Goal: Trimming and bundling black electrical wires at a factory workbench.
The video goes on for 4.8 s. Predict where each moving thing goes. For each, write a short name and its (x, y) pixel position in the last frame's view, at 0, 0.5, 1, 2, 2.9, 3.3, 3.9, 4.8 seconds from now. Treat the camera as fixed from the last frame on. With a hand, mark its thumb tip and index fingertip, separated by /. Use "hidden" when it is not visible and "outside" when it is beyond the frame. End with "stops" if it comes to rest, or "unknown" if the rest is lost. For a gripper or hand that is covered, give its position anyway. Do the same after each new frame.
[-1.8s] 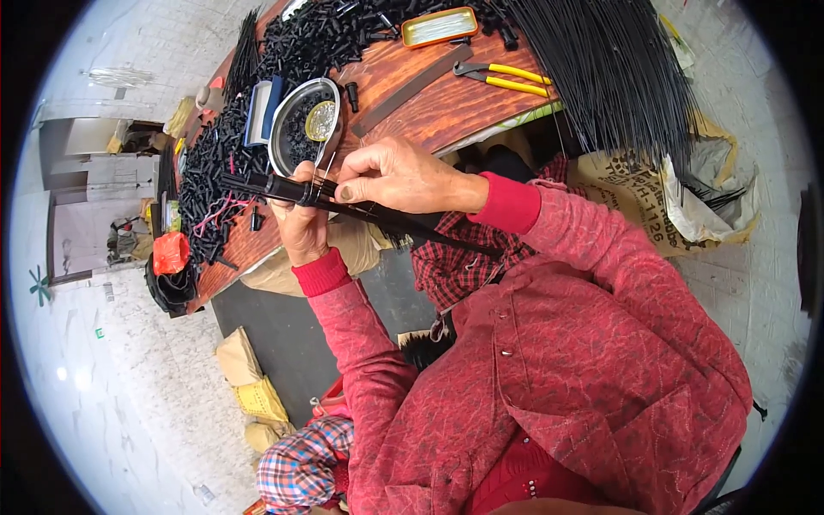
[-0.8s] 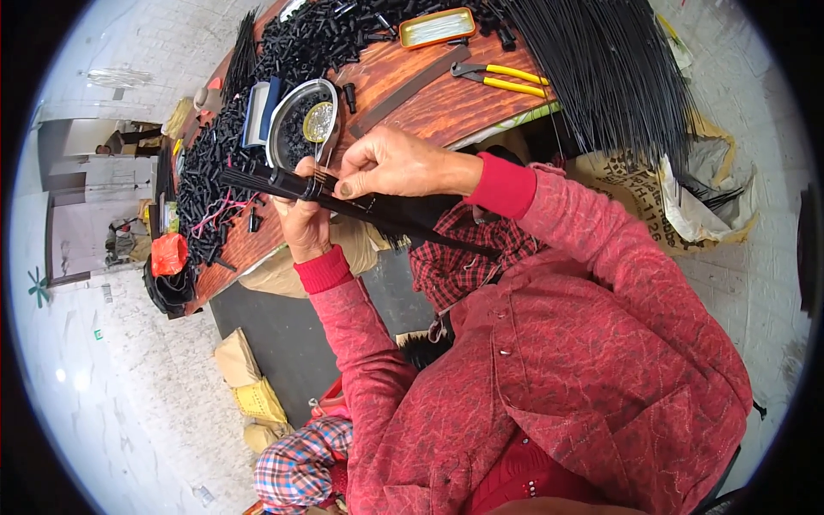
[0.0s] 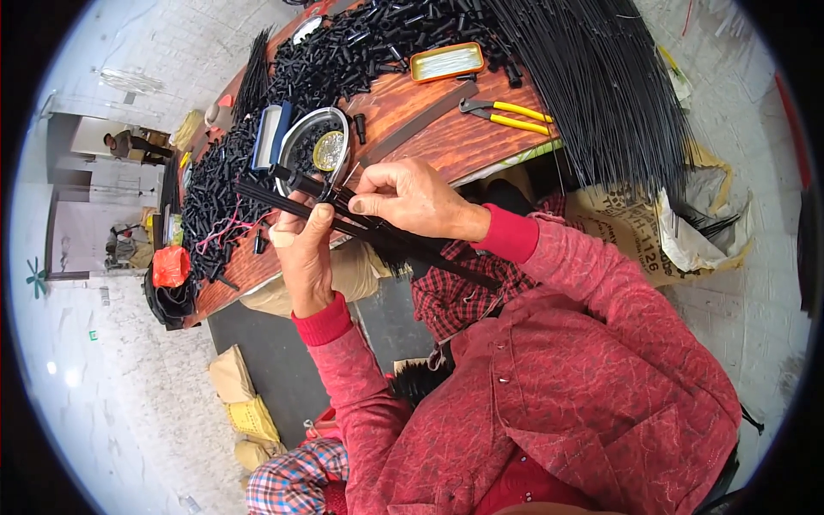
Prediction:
left hand: (324, 205)/(314, 179) (323, 216)/(314, 189) (322, 229)/(313, 195) (330, 223)/(320, 191) (329, 213)/(318, 192) (324, 219)/(310, 195) (337, 211)/(322, 177) (338, 214)/(317, 184)
right hand: (357, 205)/(366, 204) (356, 213)/(368, 212) (357, 224)/(369, 224) (359, 224)/(374, 222) (352, 218)/(369, 209) (347, 225)/(363, 223) (347, 214)/(369, 204) (353, 216)/(362, 215)

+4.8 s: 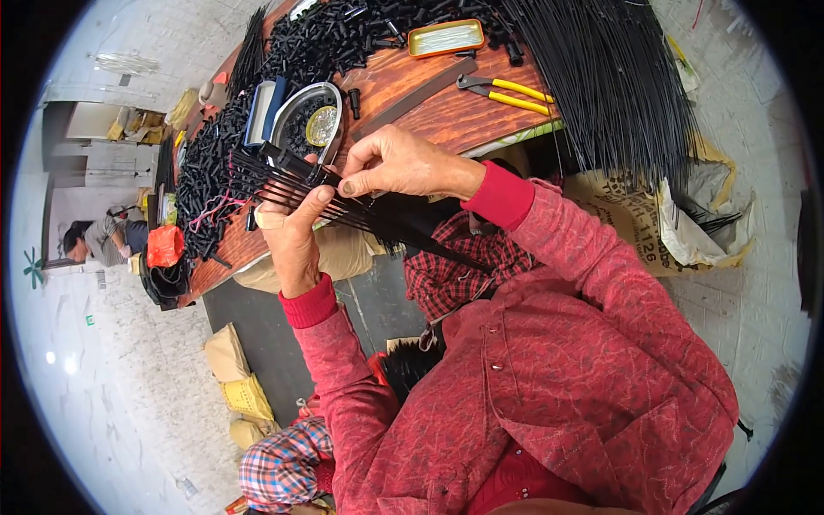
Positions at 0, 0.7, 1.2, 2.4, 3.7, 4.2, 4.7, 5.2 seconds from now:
left hand: (326, 190)/(306, 160) (309, 184)/(296, 148) (331, 185)/(317, 155) (332, 186)/(316, 160) (326, 191)/(313, 161) (329, 190)/(314, 158) (333, 188)/(317, 157) (336, 191)/(320, 160)
right hand: (342, 192)/(351, 192) (331, 186)/(351, 177) (348, 185)/(355, 183) (351, 187)/(360, 183) (345, 199)/(363, 199) (347, 187)/(360, 180) (348, 188)/(354, 179) (356, 189)/(369, 177)

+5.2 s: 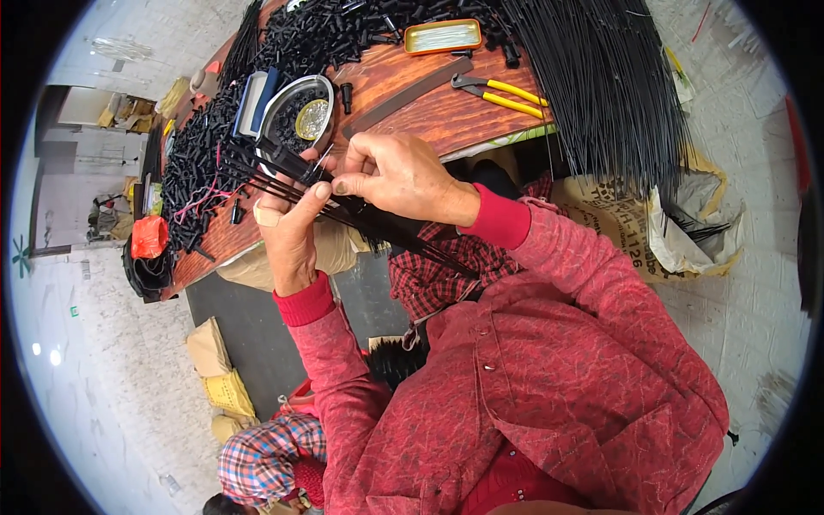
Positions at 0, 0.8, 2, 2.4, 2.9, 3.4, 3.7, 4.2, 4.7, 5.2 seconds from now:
bundle of thin black rods with wired plastic hub: (348, 203) (348, 204) (345, 211) (346, 242) (369, 228) (408, 177) (403, 173) (353, 203) (341, 208) (338, 212)
left hand: (324, 185)/(309, 153) (320, 178)/(304, 144) (325, 180)/(312, 145) (318, 216)/(304, 172) (339, 214)/(318, 160) (377, 157)/(351, 117) (377, 145)/(358, 106) (330, 170)/(325, 132) (317, 185)/(317, 147) (304, 203)/(300, 153)
right hand: (344, 184)/(358, 172) (336, 186)/(352, 175) (338, 193)/(349, 171) (340, 231)/(342, 210) (378, 215)/(374, 196) (430, 150)/(414, 125) (414, 141)/(400, 125) (348, 151)/(355, 160) (351, 188)/(349, 184) (349, 196)/(343, 184)

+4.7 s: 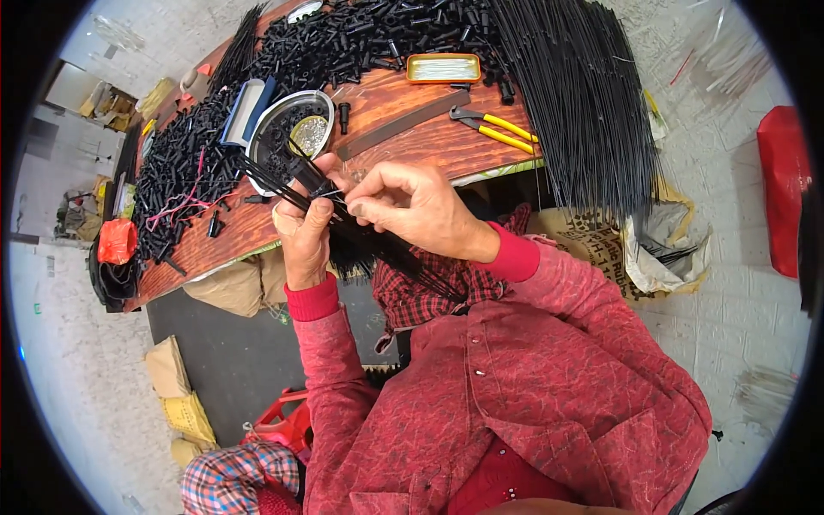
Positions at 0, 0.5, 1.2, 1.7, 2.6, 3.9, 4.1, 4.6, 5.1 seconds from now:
bundle of thin black rods with wired plastic hub: (348, 225) (346, 229) (360, 212) (363, 213) (355, 229) (359, 208) (359, 206) (354, 217) (332, 242)
yellow-handled cutting pliers: (493, 126) (493, 126) (493, 126) (493, 126) (491, 121) (423, 189) (412, 199) (422, 201) (477, 137)
left hand: (327, 199)/(325, 161) (312, 216)/(306, 165) (330, 196)/(324, 149) (332, 201)/(327, 149) (330, 208)/(320, 159) (351, 184)/(337, 150) (348, 180)/(334, 148) (333, 190)/(326, 156) (297, 238)/(294, 186)
right hand: (362, 206)/(359, 202) (361, 213)/(357, 200) (373, 202)/(373, 192) (398, 169)/(394, 158) (487, 124)/(497, 121) (412, 212)/(438, 206) (398, 213)/(425, 207) (417, 223)/(439, 214) (471, 146)/(483, 132)

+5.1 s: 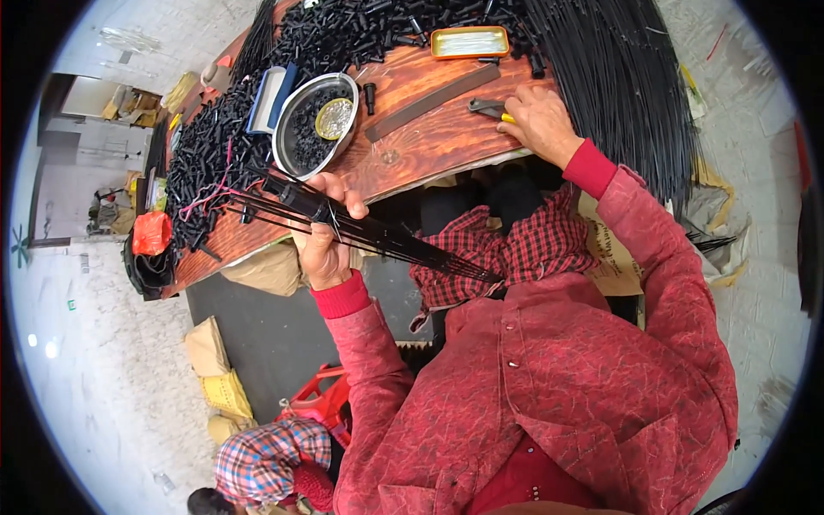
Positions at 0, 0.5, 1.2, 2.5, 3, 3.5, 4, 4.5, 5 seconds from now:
bundle of thin black rods with wired plastic hub: (358, 230) (382, 209) (383, 203) (381, 212) (381, 211) (381, 210) (381, 213) (381, 212) (389, 211)
left hand: (322, 229)/(317, 176) (332, 204)/(320, 151) (331, 197)/(315, 156) (328, 209)/(324, 164) (332, 209)/(330, 163) (333, 204)/(328, 160) (333, 211)/(333, 186) (331, 214)/(340, 180) (362, 215)/(352, 177)
right hand: (503, 123)/(515, 109) (331, 159)/(344, 138) (343, 154)/(348, 146) (382, 188)/(387, 176) (380, 200)/(380, 188) (379, 204)/(374, 185) (378, 208)/(372, 192) (378, 211)/(372, 196) (387, 204)/(376, 187)

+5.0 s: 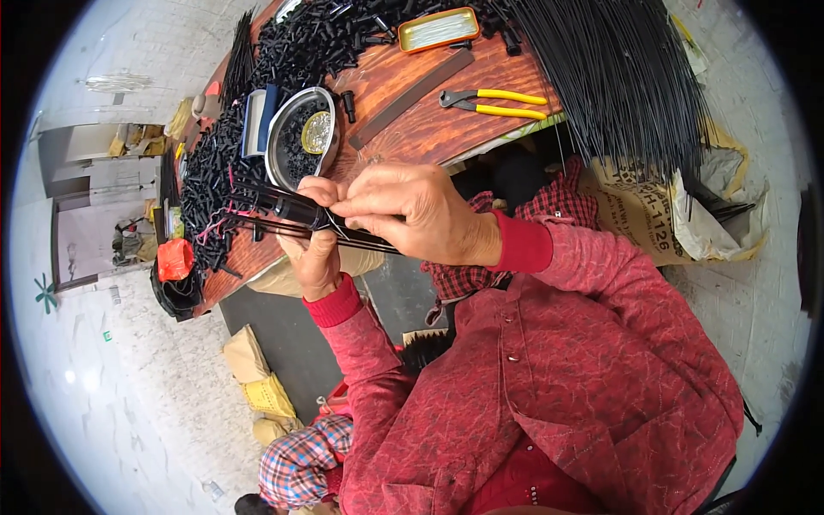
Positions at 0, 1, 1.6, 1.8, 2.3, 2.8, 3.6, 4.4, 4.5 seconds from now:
left hand: (331, 239)/(325, 199) (338, 233)/(332, 191) (345, 216)/(338, 186) (344, 217)/(335, 186) (350, 209)/(332, 177) (357, 202)/(332, 174) (358, 200)/(336, 169) (365, 193)/(342, 172) (365, 192)/(343, 171)
right hand: (359, 222)/(344, 209) (361, 217)/(354, 206) (365, 211)/(357, 200) (367, 214)/(357, 203) (371, 200)/(358, 190) (372, 205)/(356, 188) (368, 204)/(356, 187) (382, 191)/(366, 180) (383, 190)/(366, 178)

